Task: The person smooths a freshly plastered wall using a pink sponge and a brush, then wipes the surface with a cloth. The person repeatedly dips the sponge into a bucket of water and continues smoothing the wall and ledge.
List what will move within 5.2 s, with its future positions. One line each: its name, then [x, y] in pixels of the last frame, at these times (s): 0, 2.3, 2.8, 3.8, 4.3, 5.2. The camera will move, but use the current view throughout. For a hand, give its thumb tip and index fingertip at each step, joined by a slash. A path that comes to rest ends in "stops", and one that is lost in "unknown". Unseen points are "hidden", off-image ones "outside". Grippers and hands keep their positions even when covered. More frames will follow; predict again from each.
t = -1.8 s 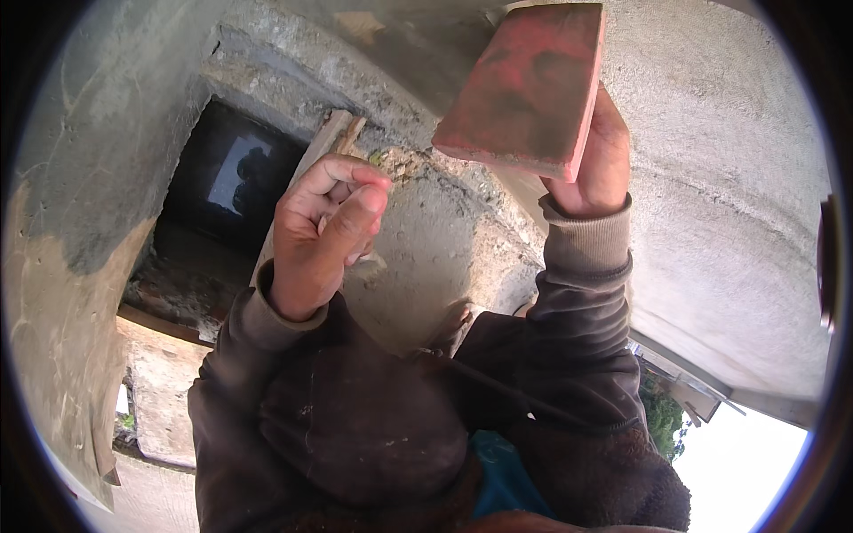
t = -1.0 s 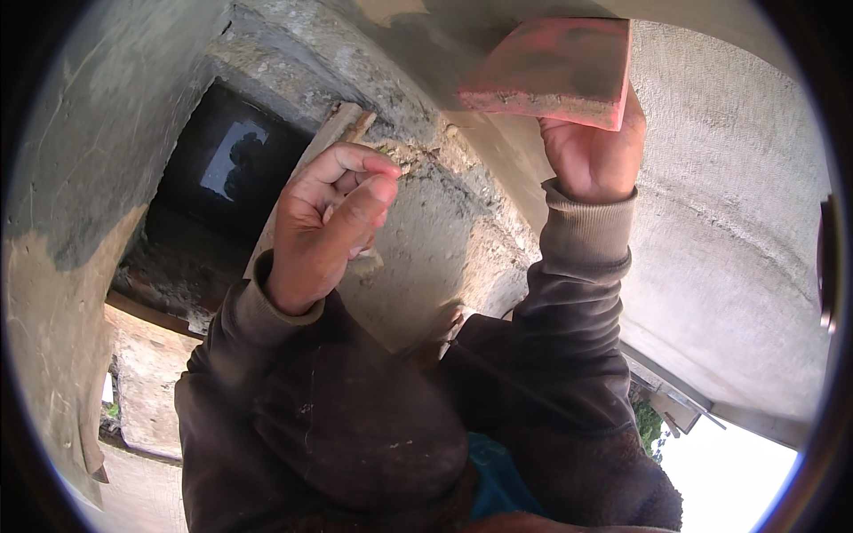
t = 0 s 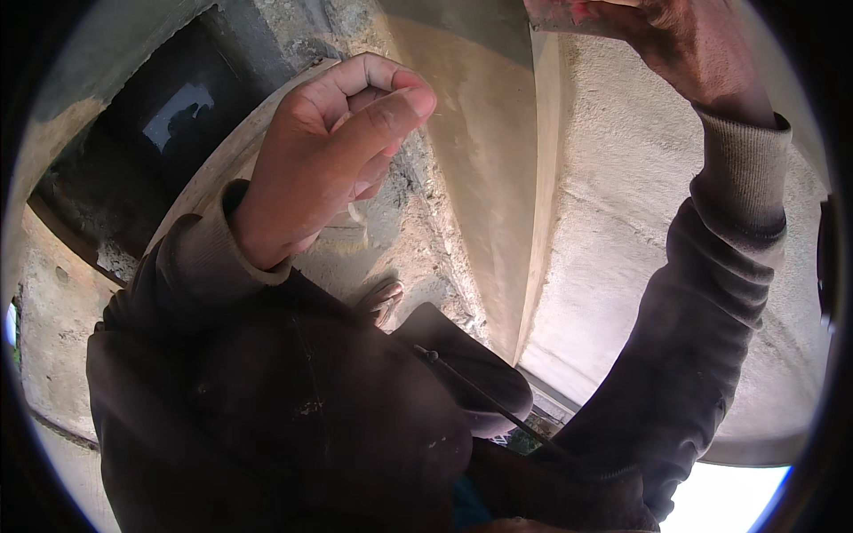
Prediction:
pink rectangular sponge float: [560, 13] [428, 56] [466, 92] outside outside [430, 79]
wooden-handled paintbrush: [346, 232] [265, 186] [268, 178] [140, 194] [146, 174] [265, 119]
left hand: [415, 100]/[421, 107] [123, 36]/[168, 12] [149, 26]/[189, 15] unknown
right hand: [583, 7]/outside [405, 75]/[404, 36] [435, 93]/[457, 58] outside outside [394, 97]/[413, 65]

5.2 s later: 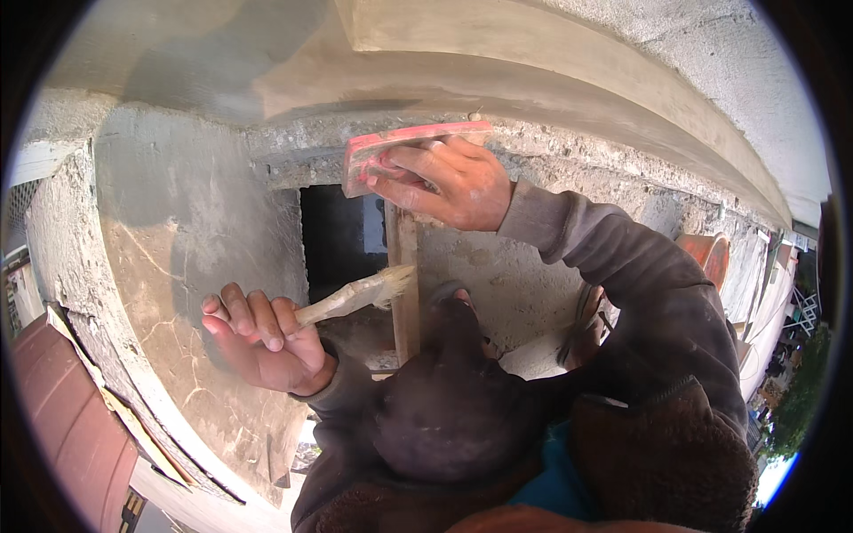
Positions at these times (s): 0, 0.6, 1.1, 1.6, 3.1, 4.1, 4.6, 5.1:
pink rectangular sponge float: [407, 147] [459, 89] [464, 89] [469, 66] [685, 339] [668, 349] [678, 354] [736, 284]
wooden-handled paintbrush: [344, 300] [377, 310] [372, 312] [423, 303] [761, 337] [687, 298] [682, 309] [708, 299]
left hand: [203, 327]/[208, 306] [225, 337]/[230, 317] [227, 339]/[232, 319] [295, 313]/[292, 284] [771, 336]/[751, 294] [710, 262]/[711, 221] [708, 279]/[704, 238] [688, 318]/[725, 278]
right hand: [409, 179]/[379, 170] [437, 118]/[400, 98] [446, 120]/[412, 98] [468, 117]/[431, 93] [681, 341]/[679, 339] [675, 349]/[672, 344] [688, 348]/[683, 342] [747, 295]/[743, 252]

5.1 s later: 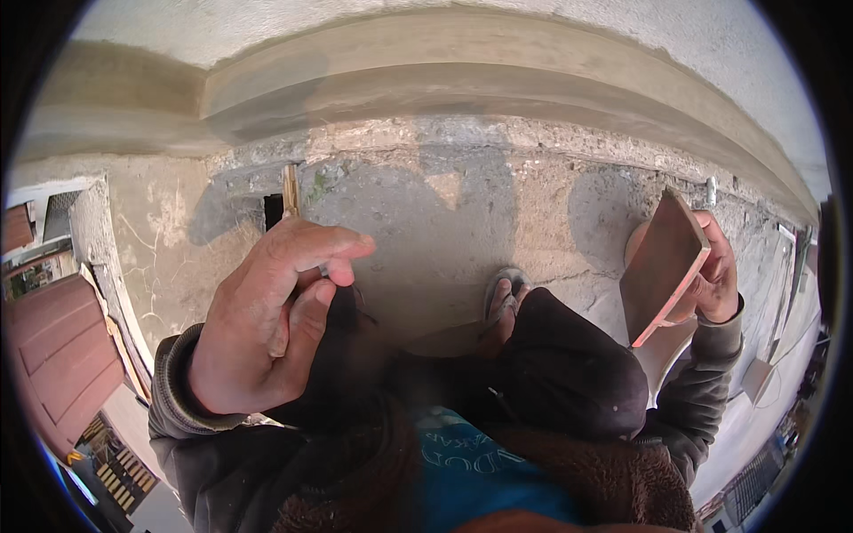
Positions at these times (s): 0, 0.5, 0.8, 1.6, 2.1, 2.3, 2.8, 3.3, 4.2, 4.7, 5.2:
pink rectangular sponge float: [662, 266] [240, 175] [232, 153] [231, 149] [228, 153] [232, 151] [228, 154] [234, 155] [279, 138] [270, 135] [268, 133]
wooden-handled paintbrush: [324, 270] [195, 312] [200, 297] stops
left hand: [317, 293]/[350, 243] [236, 373]/[229, 343] [221, 359]/[215, 329] [224, 350]/[210, 324] [220, 354]/[211, 324] [217, 358]/[215, 326] [225, 348]/[208, 319] [225, 348]/[211, 322] [227, 354]/[220, 331] [228, 358]/[222, 336] [228, 360]/[221, 338]
right hand: [680, 283]/[678, 214] [257, 192]/[225, 186] [243, 168]/[218, 159] [241, 166]/[211, 156] [240, 170]/[209, 160] [244, 168]/[213, 157] [242, 171]/[211, 158] [243, 170]/[214, 159] [292, 157]/[258, 145] [278, 159]/[243, 148] [279, 157]/[242, 146]

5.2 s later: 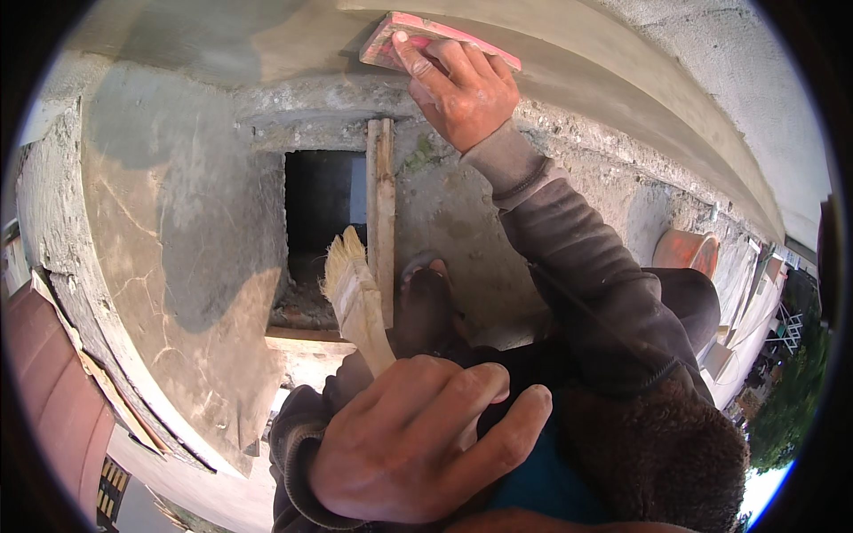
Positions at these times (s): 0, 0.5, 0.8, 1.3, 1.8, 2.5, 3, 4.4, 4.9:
pink rectangular sponge float: [437, 47] [486, 58] [443, 131] [449, 105] [513, 63] [372, 50] [345, 45] [289, 71] [459, 158]
wooden-handled paintbrush: [356, 304] [373, 289] [296, 201] [283, 209] [306, 205] [285, 226] [275, 235] [259, 257] [329, 203]
left hand: [468, 414]/[531, 390] [479, 390]/[531, 362] [185, 259]/[147, 238] [194, 270]/[157, 247] [204, 258]/[169, 227] [184, 288]/[145, 260] [186, 295]/[143, 270] [166, 331]/[130, 307] [224, 246]/[195, 213]
right hand: [424, 83]/[392, 46] [469, 89]/[445, 58] [468, 150]/[455, 105] [483, 109]/[489, 90] [543, 82]/[533, 84] [402, 53]/[407, 62] [367, 46]/[389, 57] [298, 66]/[325, 78] [483, 146]/[448, 107]

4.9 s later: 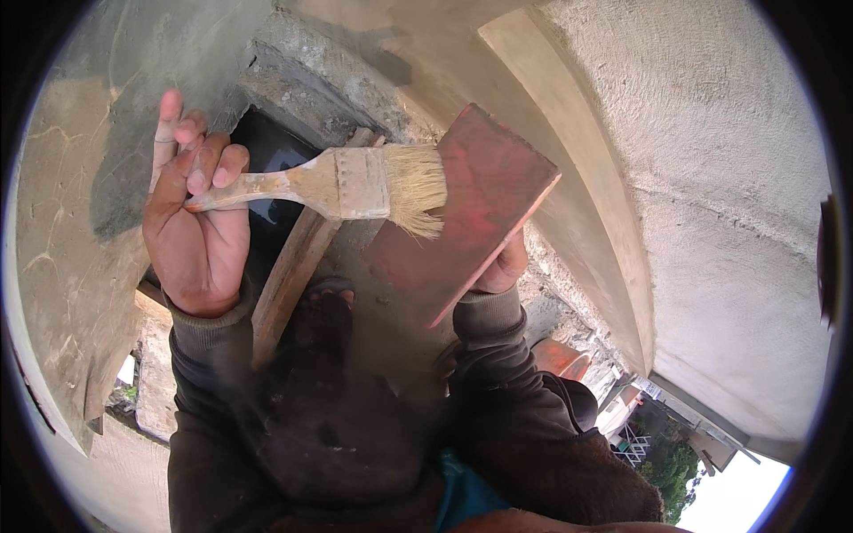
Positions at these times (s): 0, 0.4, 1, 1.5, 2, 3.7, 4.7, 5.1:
pink rectangular sponge float: [467, 213] [502, 235] [530, 138] [490, 108] [478, 102] [458, 120] [489, 82] [524, 120]
wooden-handled paintbrush: [331, 184] [337, 182] [347, 211] [342, 202] [332, 201] [335, 199] [323, 198] [328, 207]
left hand: [187, 156]/[179, 93] [192, 156]/[183, 87] [208, 180]/[207, 98] [210, 166]/[214, 99] [211, 164]/[216, 96] [201, 172]/[199, 103] [192, 174]/[183, 103] [190, 178]/[181, 111]
right hand: [504, 217]/[476, 165] [538, 232]/[509, 181] [582, 154]/[542, 131] [542, 113]/[502, 95] [537, 107]/[491, 88] [462, 156]/[458, 120] [454, 105]/[455, 68] [473, 133]/[475, 101]

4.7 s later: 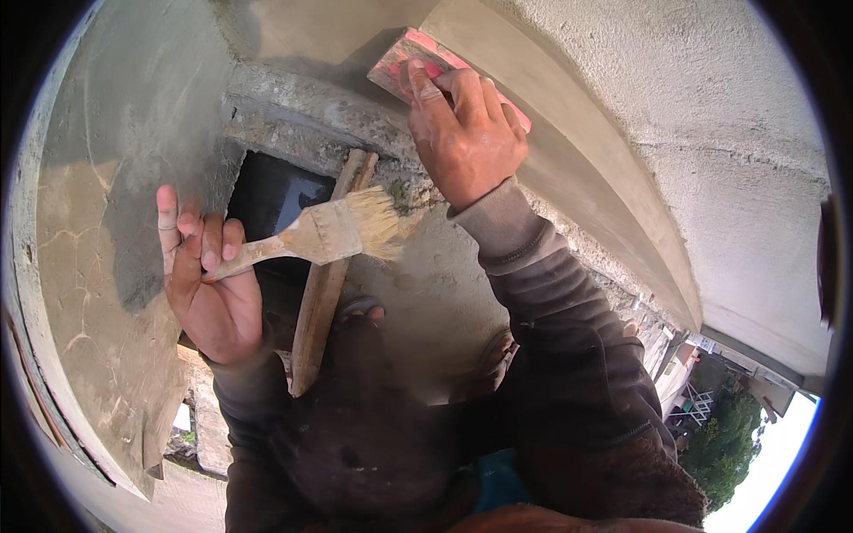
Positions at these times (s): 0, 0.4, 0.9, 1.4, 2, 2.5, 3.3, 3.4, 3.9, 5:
pink rectangular sponge float: [443, 80] [494, 107] [631, 325] [633, 384] hidden hidden [655, 367] [655, 367] hidden hidden
wooden-handled paintbrush: [317, 235] [326, 241] [381, 238] [572, 300] [637, 367] [617, 339] [628, 383] [664, 388] [644, 71] [680, 60]
left hand: [194, 242]/[170, 183] [192, 246]/[170, 191] [242, 223]/[224, 140] [673, 275]/[677, 232] [655, 395]/[671, 373] [608, 361]/[608, 341] [555, 410]/[558, 400] [549, 418]/[549, 409] [524, 472]/[522, 460] [502, 481]/[501, 467]
right hand: [426, 111]/[412, 74] [454, 132]/[445, 100] [620, 319]/[621, 292] [635, 374]/[641, 370] [632, 361]/[639, 358] [617, 334]/[613, 333] [641, 384]/[640, 386] [668, 382]/[667, 381] [690, 84]/[667, 66] [651, 18]/[627, 1]

